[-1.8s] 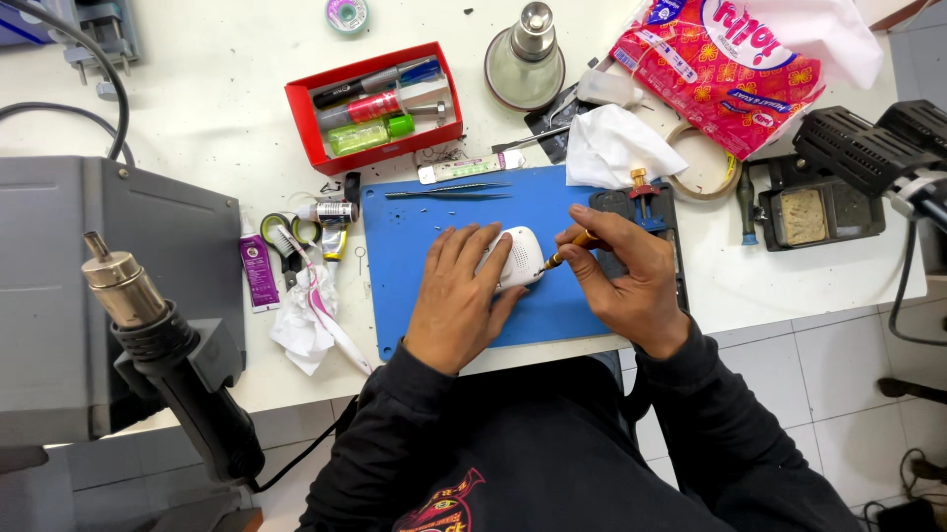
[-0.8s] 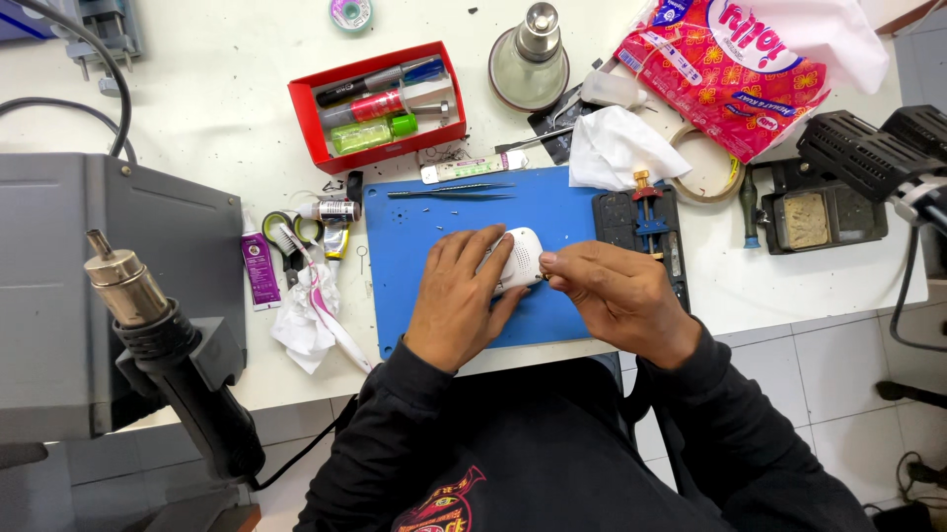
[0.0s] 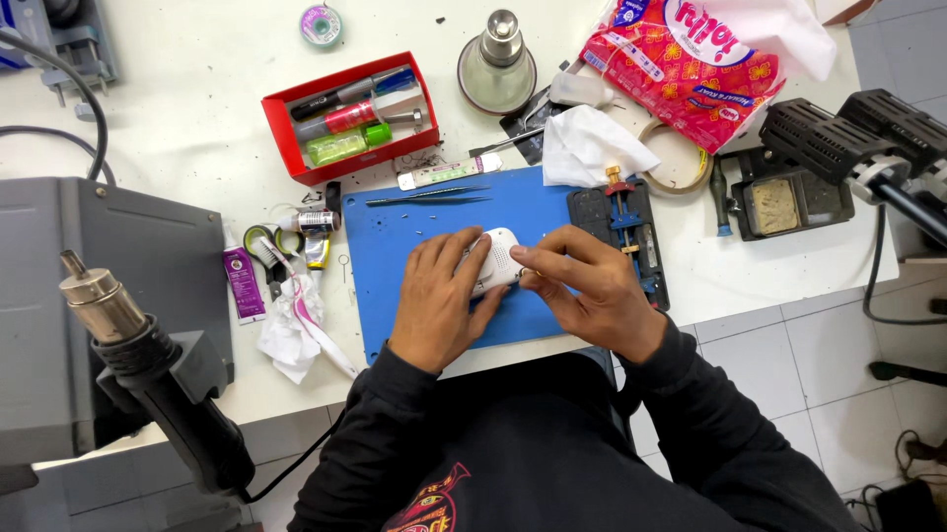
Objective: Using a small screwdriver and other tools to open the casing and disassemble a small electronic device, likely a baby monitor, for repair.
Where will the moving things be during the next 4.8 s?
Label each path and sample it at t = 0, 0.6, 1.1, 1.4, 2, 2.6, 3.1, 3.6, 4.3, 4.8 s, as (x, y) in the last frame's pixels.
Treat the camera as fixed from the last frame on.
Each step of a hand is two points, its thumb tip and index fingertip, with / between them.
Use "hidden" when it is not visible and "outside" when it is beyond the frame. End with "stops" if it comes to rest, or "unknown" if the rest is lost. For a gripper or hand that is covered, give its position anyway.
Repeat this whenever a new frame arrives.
small gold screwdriver: (533, 272) (534, 251) (534, 259) (530, 265) (530, 262) (550, 244) (519, 221) (535, 225) (487, 193) (491, 194)
left hand: (503, 285)/(490, 239) (502, 284)/(489, 240) (502, 285)/(489, 240) (501, 291)/(490, 239) (500, 291)/(492, 238) (501, 289)/(493, 240) (501, 289)/(494, 241) (504, 284)/(502, 249) (417, 242)/(421, 244) (393, 224)/(394, 218)
right hand: (528, 272)/(508, 247) (525, 257)/(516, 216) (531, 267)/(517, 228) (532, 265)/(517, 231) (520, 273)/(515, 227) (536, 250)/(538, 205) (503, 226)/(509, 176) (526, 209)/(534, 161) (484, 175)/(503, 134) (489, 182)/(508, 164)

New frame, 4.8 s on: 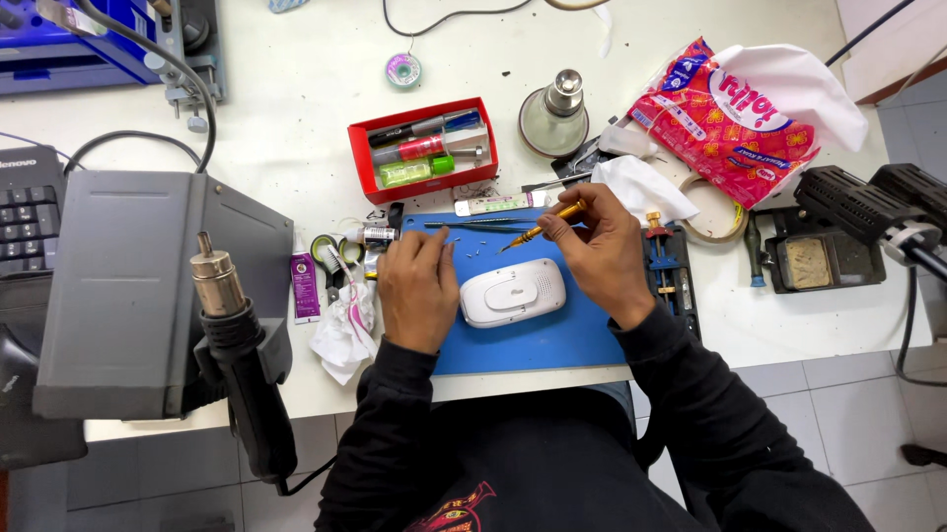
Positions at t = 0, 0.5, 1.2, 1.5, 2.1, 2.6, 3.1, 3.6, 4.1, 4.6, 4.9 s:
small gold screwdriver: (545, 225) (551, 246) hidden hidden hidden hidden hidden hidden (555, 279) stops
white device body (back casing): (512, 293) (518, 294) (507, 291) (506, 291) (501, 281) (498, 276) (504, 278) (516, 285) (512, 283) (497, 280) (475, 279)
white front casing with screen window: hidden hidden hidden hidden (522, 304) (518, 301) (525, 300) (536, 294) (549, 299) (556, 295) (552, 292)
small LCD screen with ribbon cable: hidden hidden hidden hidden hidden hidden hidden (524, 278) (518, 272) (500, 266) (477, 265)
green circuit board: hidden hidden hidden hidden hidden hidden hidden (516, 286) (511, 290) (497, 287) (474, 287)
left hand: (450, 244)/(451, 239) (517, 326)/(500, 272) (508, 321)/(490, 267) (504, 319)/(486, 264) (494, 307)/(478, 254) (485, 293)/(477, 251) (485, 294)/(494, 260) (489, 294)/(524, 267) (476, 292)/(516, 264) (455, 287)/(493, 263) (440, 285)/(477, 262)
right hand: (544, 214)/(562, 199) (556, 237)/(561, 227) (556, 303)/(531, 252) (535, 320)/(527, 240) (537, 322)/(538, 234) (533, 321)/(541, 257) (545, 310)/(559, 244) (540, 267)/(560, 220) (566, 265)/(560, 234) (590, 266)/(569, 233) (590, 267)/(577, 241)

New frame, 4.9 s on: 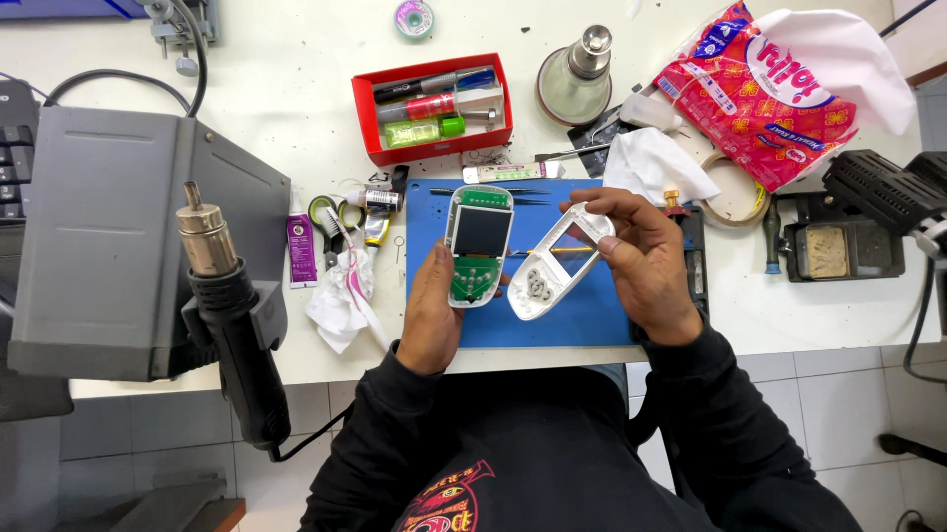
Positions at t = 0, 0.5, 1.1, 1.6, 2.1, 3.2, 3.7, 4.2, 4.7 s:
white device body (back casing): (478, 247) (431, 240) (450, 235) (446, 231) (452, 233) (517, 256) (512, 255) stops
white front casing with screen window: (559, 263) (520, 278) (556, 225) (557, 217) (559, 213) (554, 202) stops
small LCD screen with ribbon cable: (481, 232) (434, 226) (455, 221) (449, 216) (457, 218) (524, 246) (516, 283) (509, 291) (512, 292)
green circuit board: (476, 254) (434, 249) (452, 243) (448, 238) (453, 240) (515, 262) (514, 249) stops
left hand: (441, 250)/(480, 229) (404, 248)/(441, 225) (425, 242)/(460, 221) (417, 235)/(453, 214) (426, 237)/(461, 220) (478, 249)/(520, 236) (476, 258)/(513, 235) (475, 252)/(509, 233) (467, 257)/(508, 237)
right hand: (602, 238)/(589, 211) (550, 297)/(557, 258) (588, 262)/(615, 251) (593, 243)/(616, 234) (594, 241)/(612, 230) (533, 266)/(550, 218) (525, 291)/(529, 285) (513, 302)/(519, 288) (513, 289)/(509, 281)

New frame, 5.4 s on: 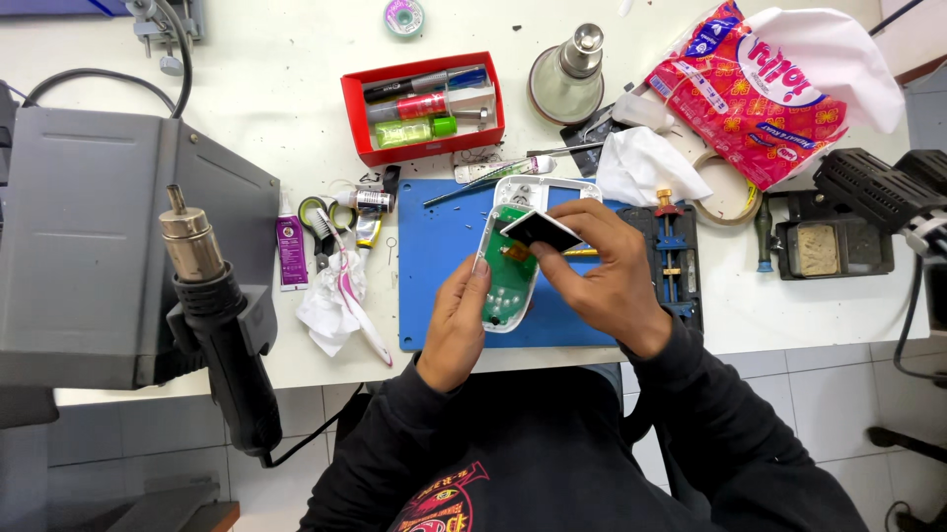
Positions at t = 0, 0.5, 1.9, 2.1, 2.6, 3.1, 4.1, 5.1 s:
white device body (back casing): (506, 269) (500, 270) (475, 279) stops
small LCD screen with ribbon cable: (540, 232) (533, 243) (483, 297) (482, 297) (482, 313) stops
green circuit board: (507, 269) (501, 270) (474, 275) stops
left hand: (481, 262)/(517, 246) (481, 267)/(492, 242) (448, 297)/(443, 257) (446, 283)/(451, 261) (454, 277)/(459, 264) (454, 277)/(461, 267) stops
right hand: (537, 237)/(539, 234) (531, 252)/(528, 246) (485, 288)/(485, 288) (486, 291)/(483, 289) (484, 319)/(488, 293) (491, 272)/(485, 265) stops

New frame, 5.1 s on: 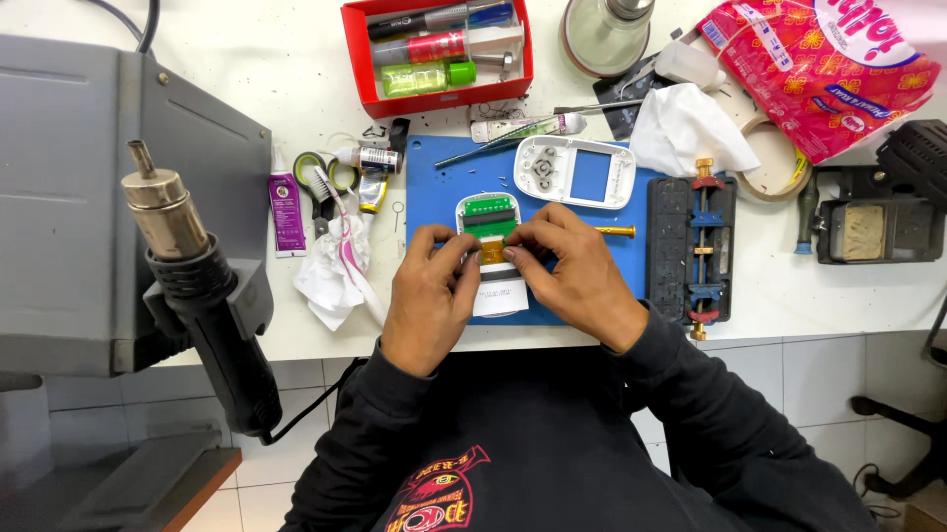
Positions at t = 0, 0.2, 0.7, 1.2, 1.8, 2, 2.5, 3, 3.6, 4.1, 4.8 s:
small LCD screen with ribbon cable: (499, 296) (499, 296) (502, 291) (494, 286) (523, 266) (541, 247) (534, 238) (518, 240) (486, 153) (474, 163) (479, 165)
left hand: (472, 255)/(479, 247) (471, 255)/(479, 247) (463, 252)/(476, 241) (458, 253)/(473, 237) (465, 258)/(474, 236) (472, 254)/(471, 231) (495, 240)/(510, 224) (480, 238)/(493, 226) (441, 239)/(448, 215) (458, 252)/(462, 229) (465, 261)/(465, 242)
right hand: (512, 251)/(507, 243) (514, 249)/(508, 243) (498, 307)/(497, 261) (501, 280)/(483, 265) (526, 265)/(516, 257) (538, 254)/(530, 252) (570, 217)/(527, 235) (552, 226)/(524, 221) (498, 134)/(489, 131) (480, 140)/(480, 140) (532, 236)/(519, 226)

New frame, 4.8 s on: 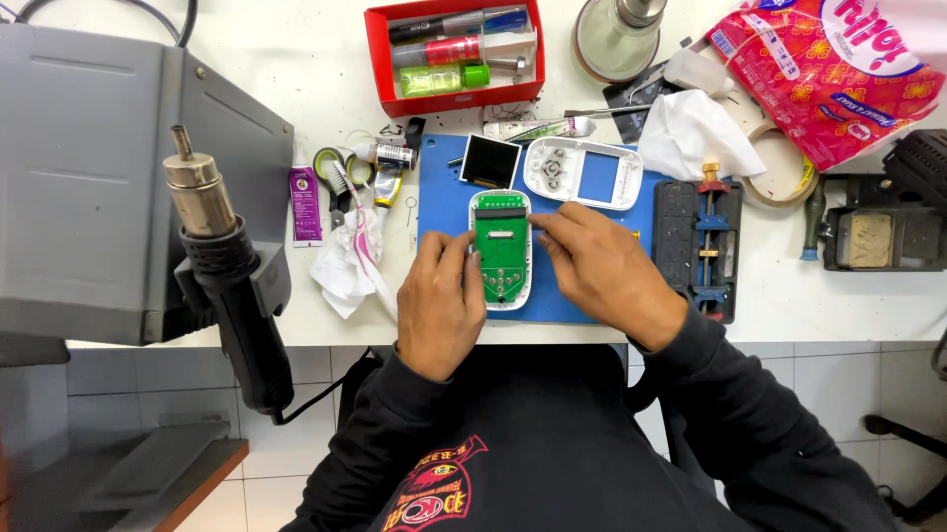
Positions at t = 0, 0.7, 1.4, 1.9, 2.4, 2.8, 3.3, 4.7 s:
green circuit board: (500, 248) (505, 251) (527, 244) (529, 238) stops
left hand: (472, 254)/(474, 237) (470, 253)/(477, 236) (501, 250)/(515, 234) (466, 242)/(479, 217) (507, 282)/(488, 234) (522, 294)/(491, 253) (516, 288)/(492, 256) (522, 297)/(493, 261)
right hand: (539, 232)/(526, 223) (527, 258)/(522, 224) (522, 294)/(528, 221) (536, 280)/(530, 227) (530, 272)/(529, 222) (533, 272)/(533, 217) (536, 266)/(527, 220) (540, 261)/(533, 224)

